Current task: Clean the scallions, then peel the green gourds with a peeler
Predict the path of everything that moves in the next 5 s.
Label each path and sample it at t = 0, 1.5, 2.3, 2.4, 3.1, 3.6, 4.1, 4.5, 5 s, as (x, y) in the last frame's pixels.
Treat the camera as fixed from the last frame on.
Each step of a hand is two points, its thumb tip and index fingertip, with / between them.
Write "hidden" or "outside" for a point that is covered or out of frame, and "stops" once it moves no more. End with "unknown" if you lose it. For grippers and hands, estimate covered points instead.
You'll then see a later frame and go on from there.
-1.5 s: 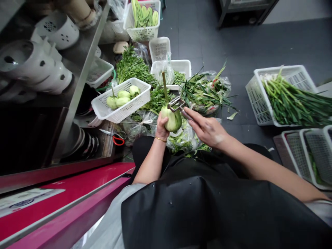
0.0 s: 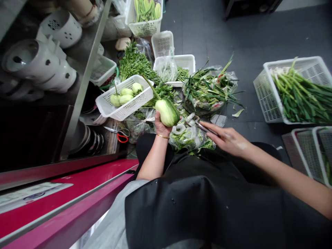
green gourd with long stem: (168, 113) (166, 111) (166, 114) (165, 115) (168, 115) (167, 116) (169, 116) (172, 117) (174, 118)
metal vegetable peeler: (200, 125) (199, 146) (178, 120) (190, 140) (190, 121) (188, 130) (194, 117) (199, 148) (210, 139)
left hand: (158, 110)/(167, 104) (156, 110)/(163, 104) (160, 109)/(164, 106) (158, 109)/(163, 106) (165, 112)/(162, 104) (161, 109)/(162, 108) (160, 113)/(168, 105) (167, 117)/(168, 106) (173, 120)/(169, 106)
right hand: (205, 133)/(198, 122) (207, 150)/(199, 142) (192, 138)/(185, 127) (197, 145)/(190, 136) (201, 135)/(194, 123) (198, 140)/(190, 130) (205, 130)/(198, 117) (211, 155)/(201, 145) (219, 147)/(210, 135)

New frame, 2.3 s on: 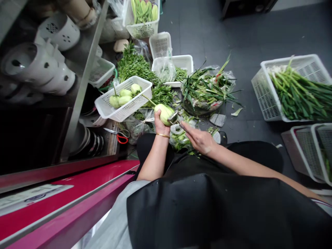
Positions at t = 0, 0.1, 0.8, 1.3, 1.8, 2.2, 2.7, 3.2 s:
green gourd with long stem: (165, 114) (164, 115) (167, 115) (166, 116) (168, 116) (171, 117) stops
metal vegetable peeler: (177, 120) (190, 140) (188, 121) (187, 130) (193, 116) (198, 148) (209, 138) (201, 149)
left hand: (159, 109)/(163, 106) (157, 109)/(162, 106) (164, 112)/(161, 105) (160, 109)/(161, 108) (159, 113)/(167, 105) (166, 117)/(166, 106) (172, 120)/(168, 106) (165, 115)/(171, 107)
right hand: (191, 138)/(184, 126) (196, 145)/(189, 136) (200, 134)/(192, 123) (197, 139)/(189, 130) (204, 129)/(197, 116) (211, 154)/(200, 145) (218, 146)/(209, 135) (213, 153)/(203, 143)

